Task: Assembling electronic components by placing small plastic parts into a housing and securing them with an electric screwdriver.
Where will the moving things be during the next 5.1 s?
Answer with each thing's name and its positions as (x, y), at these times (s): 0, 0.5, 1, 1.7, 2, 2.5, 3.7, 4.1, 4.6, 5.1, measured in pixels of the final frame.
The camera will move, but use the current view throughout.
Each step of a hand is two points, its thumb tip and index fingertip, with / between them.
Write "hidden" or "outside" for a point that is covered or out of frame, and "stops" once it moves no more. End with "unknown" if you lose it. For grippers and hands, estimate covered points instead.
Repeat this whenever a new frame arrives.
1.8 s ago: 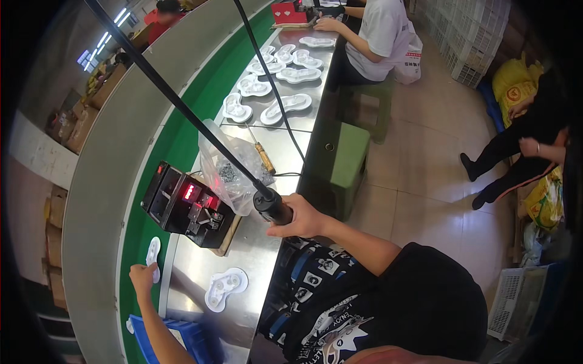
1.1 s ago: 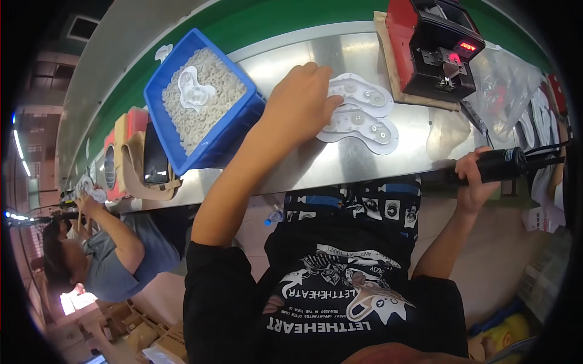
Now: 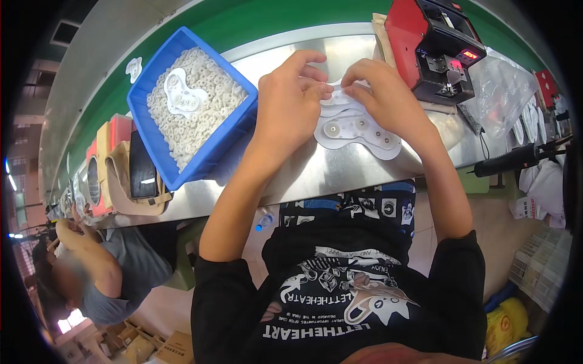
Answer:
white curved plastic housing: (341, 98) (338, 98) (340, 98) (343, 101) (346, 100) (337, 97) (328, 96) (319, 104) (316, 96) (348, 92)
left hand: (319, 86)/(322, 64) (323, 84)/(325, 68) (332, 91)/(330, 84) (334, 94)/(333, 87) (336, 93)/(334, 83) (192, 137)/(188, 126) (320, 85)/(321, 78) (313, 90)/(315, 86) (313, 81)/(313, 77) (339, 85)/(335, 76)
right hand: (352, 85)/(352, 78) (347, 86)/(350, 77) (346, 82)/(347, 74) (353, 83)/(352, 76) (348, 81)/(349, 75) (353, 77)/(350, 73) (342, 101)/(338, 95) (332, 102)/(333, 100) (331, 97)/(334, 94) (348, 95)/(345, 78)

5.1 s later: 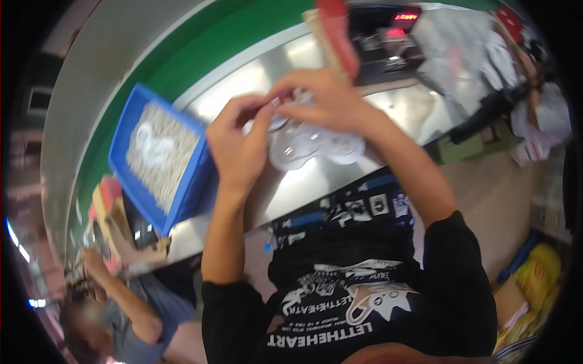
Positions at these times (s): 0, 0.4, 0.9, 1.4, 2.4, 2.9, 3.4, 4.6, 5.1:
left hand: (269, 107)/(264, 100) (189, 122)/(183, 112) (178, 165)/(177, 157) (172, 173)/(169, 170) (292, 158)/(287, 152) (292, 159)/(288, 154) (295, 150)/(292, 144) (174, 149)/(171, 142) (180, 160)/(180, 153)
right hand: (279, 114)/(274, 99) (303, 115)/(299, 109) (306, 134)/(302, 130) (303, 148)/(303, 143) (305, 143)/(303, 137) (306, 137)/(304, 131) (305, 130)/(294, 124) (311, 91)/(288, 80) (309, 92)/(284, 79)

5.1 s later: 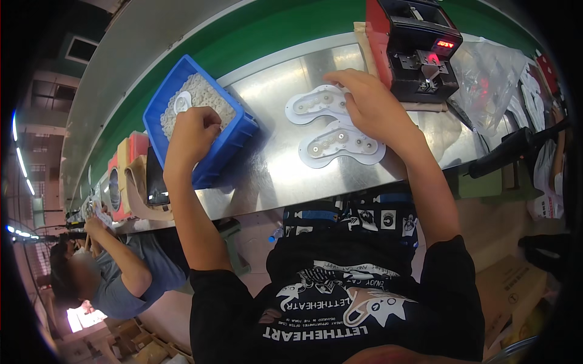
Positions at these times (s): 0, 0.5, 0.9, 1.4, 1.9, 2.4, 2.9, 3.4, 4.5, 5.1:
white curved plastic housing: (321, 102) (318, 105) (302, 109) (305, 108) (297, 108) (329, 99) (325, 102) (324, 102) (332, 104) (332, 104)
white curved plastic housing: (183, 103) (183, 103) (183, 103) (183, 103) (183, 103) (183, 103) (183, 103) (183, 103) (183, 103) (208, 81)
left hand: (215, 128)/(216, 122) (211, 126)/(210, 122) (202, 129)/(203, 125) (208, 123)/(204, 127) (199, 122)/(190, 131) (233, 117)/(227, 118) (229, 122)/(225, 116) (230, 119)/(227, 109) (229, 119)/(228, 121) (228, 120)/(228, 124)
right hand: (352, 94)/(332, 76) (342, 102)/(326, 85) (329, 108)/(318, 94) (331, 109)/(324, 99) (324, 108)/(322, 100) (358, 103)/(345, 87) (353, 105)/(340, 90) (351, 105)/(339, 90) (245, 53)/(249, 52) (232, 57)/(235, 61)

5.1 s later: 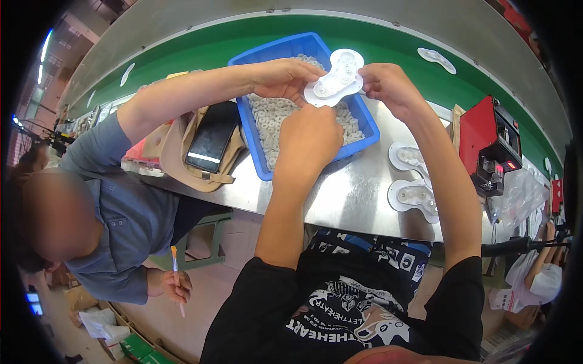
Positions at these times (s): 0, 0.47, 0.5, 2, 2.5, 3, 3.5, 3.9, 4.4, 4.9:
black electric screwdriver: (508, 248) (508, 248) (508, 248) (506, 245) (506, 251) (506, 252) (534, 206) (530, 192) (517, 213) (515, 219)
white curved plastic housing: (337, 79) (420, 129) (425, 142) (465, 223) (465, 221) (464, 221) (463, 219) (462, 219) (450, 217) (448, 217)
left hand: (333, 126)/(326, 128) (321, 124)/(314, 124) (319, 124)/(312, 124) (444, 217)/(449, 214) (446, 216)/(448, 213) (437, 222)/(447, 204) (434, 224)/(442, 205) stops
right hand: (362, 70)/(361, 76) (441, 124)/(437, 127) (445, 136)/(441, 139) (487, 247)/(498, 244) (487, 246)/(497, 238) (494, 242)/(504, 234) (554, 181)/(557, 171) (530, 164)/(534, 159) (496, 199)/(507, 184) (497, 210)/(507, 195)

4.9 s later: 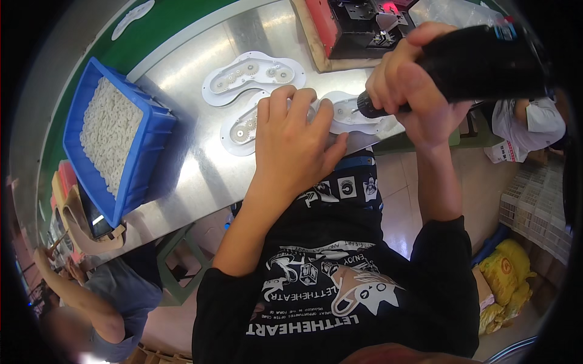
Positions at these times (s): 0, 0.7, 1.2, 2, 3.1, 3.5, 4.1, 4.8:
black electric screwdriver: (460, 68) (456, 92) (545, 151) (481, 110) (455, 88) (454, 91) (431, 96) (449, 85)
white curved plastic housing: (348, 113) (352, 116) (382, 108) (336, 82) outside stops
white curved plastic housing: (133, 18) (133, 18) (133, 18) (133, 18) (97, 70) (81, 18) (298, 129) (287, 123)
left hand: (336, 136)/(327, 108) (342, 131)/(329, 108) (348, 121)/(344, 87) (296, 117)/(289, 87) (89, 85)/(87, 74) (71, 47)/(71, 30) (290, 148)/(279, 110) (128, 141)/(127, 135)
right hand: (408, 67)/(413, 30) (368, 100)/(386, 59) (532, 142)/(544, 101) (485, 110)/(483, 85) (440, 98)/(431, 75) (437, 89)/(429, 67) (441, 90)/(433, 66) (418, 82)/(416, 62)

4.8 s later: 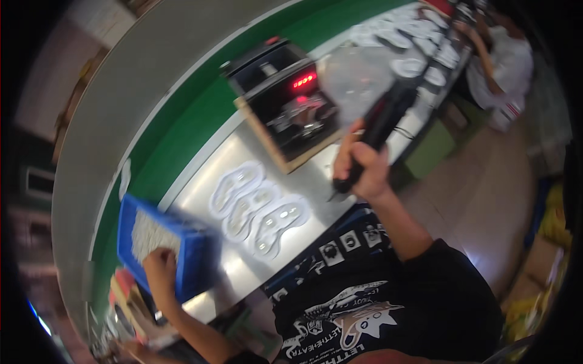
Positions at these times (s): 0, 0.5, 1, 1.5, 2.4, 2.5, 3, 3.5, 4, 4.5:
black electric screwdriver: (375, 132) (366, 136) (343, 135) (343, 135) (343, 135) (343, 135) (331, 130) (360, 98) (302, 82) (271, 163)
small white plastic gear: hidden hidden (240, 254) (264, 243) hidden hidden hidden hidden hidden hidden
left hand: (171, 257)/(169, 252) (160, 252)/(157, 247) (234, 254)/(229, 247) (264, 250)/(258, 243) (267, 232)/(264, 229) (266, 231)/(263, 230) (263, 234)/(259, 232) stops
right hand: (354, 144)/(348, 125) (345, 145)/(341, 126) (353, 156)/(365, 122) (273, 248)/(268, 240) (318, 194)/(321, 188) (371, 158)/(397, 147) (320, 158)/(340, 121) (335, 98)/(329, 66) (263, 48)/(272, 29) (250, 160)/(244, 121)

